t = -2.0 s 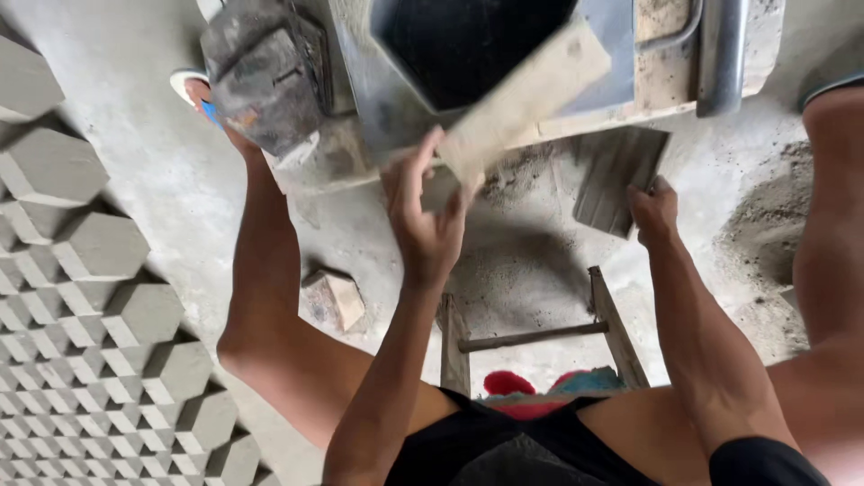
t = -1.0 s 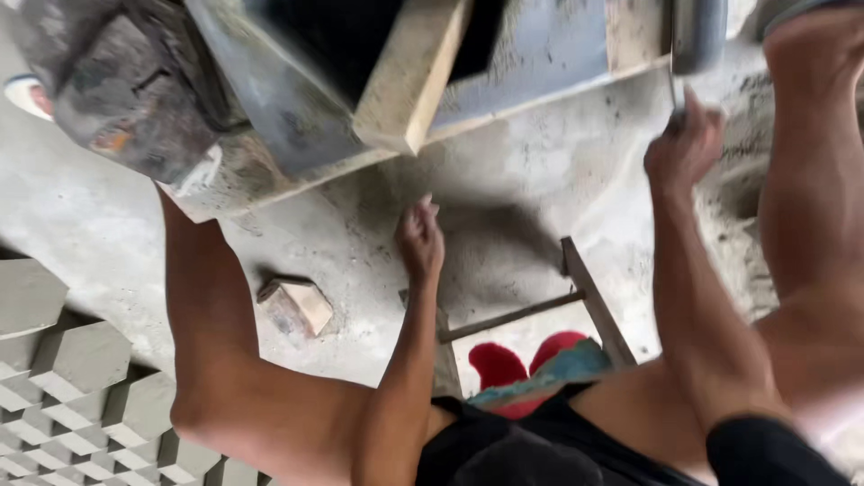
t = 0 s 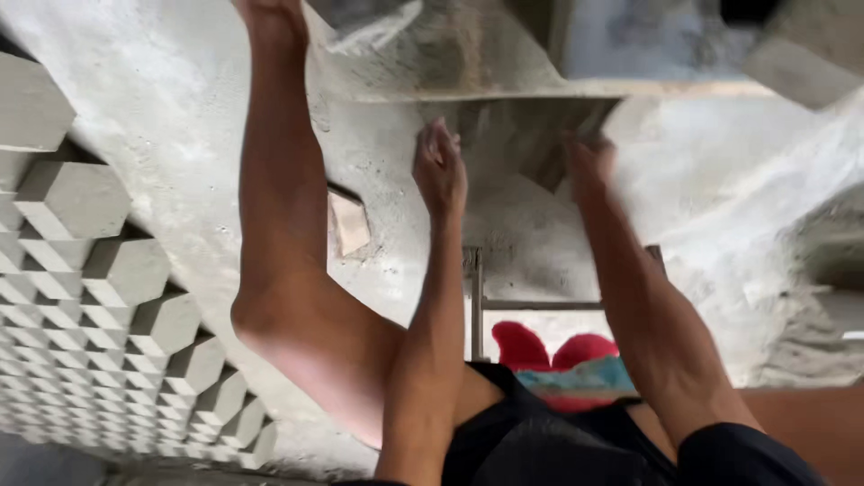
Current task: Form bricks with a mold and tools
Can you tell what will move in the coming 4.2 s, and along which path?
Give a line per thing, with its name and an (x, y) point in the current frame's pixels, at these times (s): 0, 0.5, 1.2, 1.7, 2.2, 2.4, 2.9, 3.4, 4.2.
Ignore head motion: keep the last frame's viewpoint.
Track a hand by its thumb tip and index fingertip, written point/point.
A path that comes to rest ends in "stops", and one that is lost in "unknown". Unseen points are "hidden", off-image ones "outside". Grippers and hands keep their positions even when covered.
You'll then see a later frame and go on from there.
dark metal scraper: (567, 142) (520, 203) (474, 111) (507, 160) (303, 162) (230, 163) (331, 214) (397, 219) (330, 2)
left hand: (437, 123)/(438, 119) (387, 143)/(393, 132) (372, 143)/(366, 125) (427, 148)/(443, 79) (117, 134)/(147, 147) (229, 201)/(245, 203) (338, 222)/(344, 224) (401, 227)/(417, 235) (337, 43)/(356, 56)
right hand: (561, 131)/(568, 130) (524, 206)/(525, 219) (471, 147)/(478, 161) (524, 161)/(537, 154) (172, 173)/(129, 130) (254, 229)/(259, 199) (423, 161)/(433, 152) (428, 152)/(433, 150) (451, 138)/(457, 139)

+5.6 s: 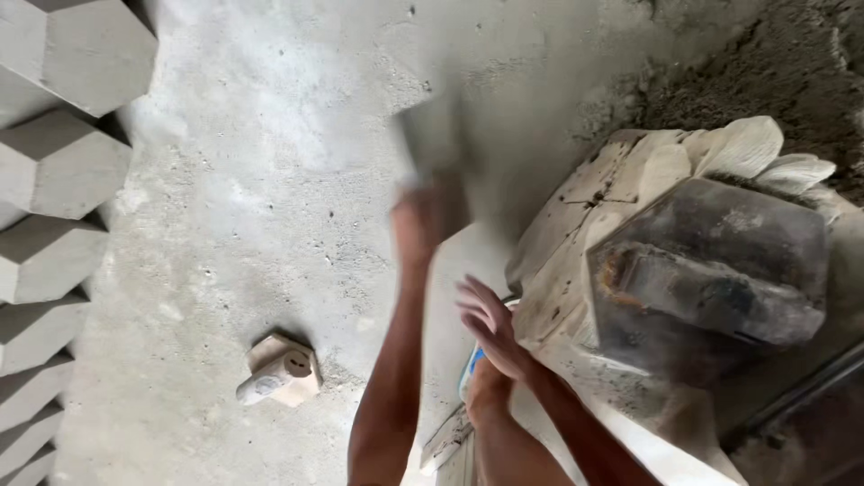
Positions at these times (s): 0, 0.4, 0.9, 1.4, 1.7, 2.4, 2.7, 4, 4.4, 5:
dark metal scraper: (435, 162) (432, 70) (530, 127) outside outside (789, 454) outside outside outside outside
left hand: (432, 190)/(433, 203) (432, 94)/(432, 95) (510, 153)/(502, 128) outside outside outside outside outside outside unknown
right hand: (468, 311)/(472, 276) (484, 231)/(523, 203) (464, 329)/(461, 307) outside outside (796, 470)/(777, 461) outside outside outside outside

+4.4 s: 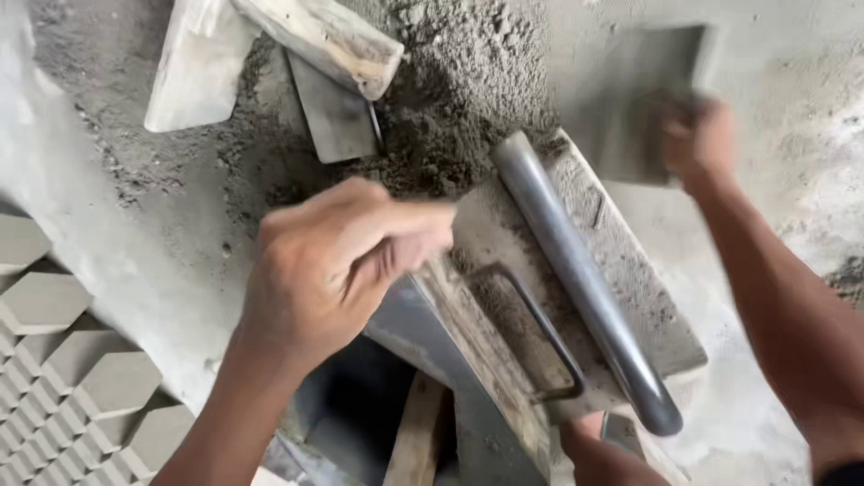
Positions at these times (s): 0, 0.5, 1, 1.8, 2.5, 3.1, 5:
wooden block: (419, 432) (419, 432) (398, 422) outside hidden hidden hidden
dark metal scraper: (655, 101) (650, 56) (591, 144) (508, 311) stops
large T-shaped wooden tamper: (236, 27) (236, 27) (236, 27) (236, 27) (236, 27) (236, 27) outside
left hand: (422, 225)/(436, 209) (140, 373)/(163, 301) (427, 473)/(374, 446) outside (499, 395)/(484, 376) (152, 306)/(150, 263) outside
right hand: (669, 112)/(659, 114) (654, 91)/(670, 90) (592, 124)/(619, 138) outside/(517, 448) (539, 369)/(538, 359) (297, 244)/(306, 187) outside

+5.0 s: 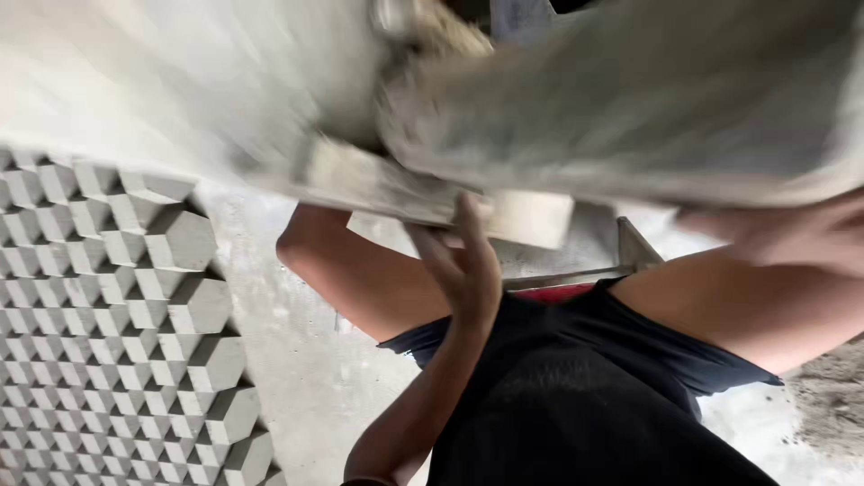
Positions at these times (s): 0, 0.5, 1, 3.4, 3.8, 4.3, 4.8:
large T-shaped wooden tamper: (391, 121) (573, 170) (591, 132) hidden hidden (587, 155) (587, 155)
left hand: (465, 197)/(434, 186) (563, 225)/(562, 227) (575, 198)/(570, 179) outside outside outside outside
right hand: (718, 236)/(708, 171) (599, 224)/(561, 179) (589, 192)/(565, 147) outside outside unknown

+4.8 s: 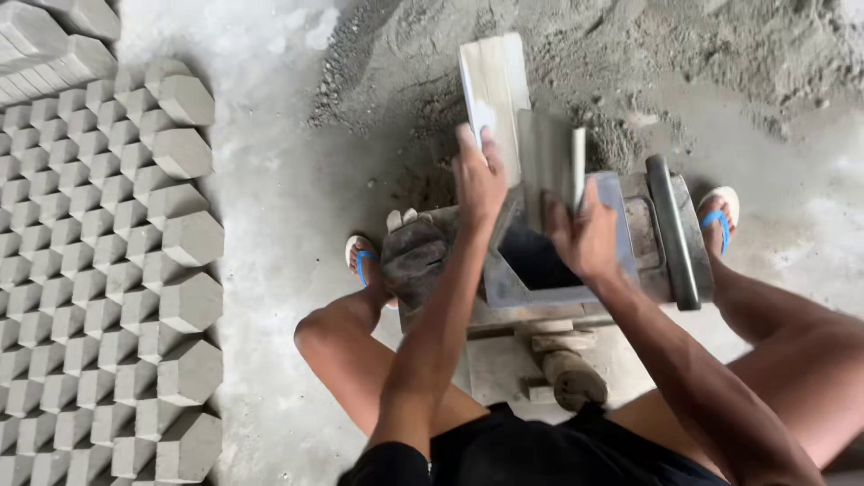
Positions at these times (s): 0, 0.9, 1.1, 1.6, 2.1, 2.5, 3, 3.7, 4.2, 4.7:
dark metal scraper: (551, 169) (599, 139) (591, 188) (574, 152) (561, 139) (588, 189) (515, 298) (506, 277) (518, 286) (541, 273)
light metal scraper: (495, 105) (518, 141) (512, 118) (528, 102) (526, 126) (492, 155) (530, 264) (532, 260) (558, 272) (559, 261)
left hand: (489, 134)/(482, 133) (495, 164)/(494, 167) (490, 143)/(490, 146) (517, 152)/(511, 145) (523, 170)/(517, 164) (478, 184)/(479, 182) (529, 313)/(527, 317) (529, 302)/(538, 295) (537, 311)/(528, 330) (544, 298)/(544, 305)
right hand: (546, 195)/(563, 198) (587, 164)/(605, 172) (575, 210)/(595, 207) (556, 186)/(585, 169) (568, 172)/(586, 157) (582, 213)/(599, 199) (540, 308)/(513, 302) (546, 292)/(521, 283) (534, 297)/(537, 298) (558, 285)/(559, 286)

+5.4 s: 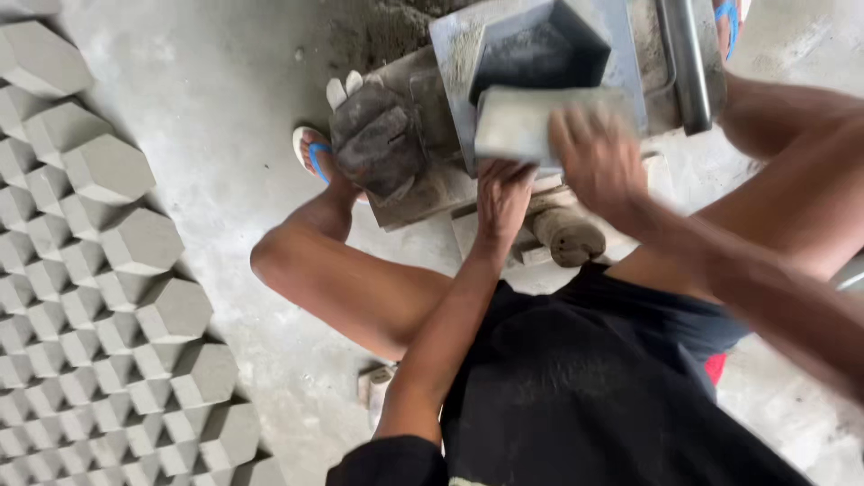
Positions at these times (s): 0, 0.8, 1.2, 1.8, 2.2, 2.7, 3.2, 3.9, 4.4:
dark metal scraper: (540, 132) (546, 93) (513, 68) (556, 141) (627, 32) (592, 138) (596, 135) (566, 132) (550, 136)
light metal scraper: (560, 97) (537, 138) (522, 133) (521, 106) (440, 82) (612, 89) (623, 88) (564, 90) (564, 80)
left hand: (529, 170)/(540, 166) (545, 178)/(546, 156) (540, 182)/(557, 153) (527, 176)/(535, 151) (407, 134)/(399, 107) (559, 117)/(566, 112) (560, 116)/(557, 130) (517, 140)/(512, 135) (515, 112)/(509, 120)
right hand: (572, 140)/(558, 123) (607, 116)/(562, 82) (575, 81)/(540, 60) (600, 176)/(566, 127) (700, 18)/(671, 6) (593, 137)/(578, 136) (612, 132)/(571, 140) (589, 125)/(576, 128) (562, 124)/(557, 128)

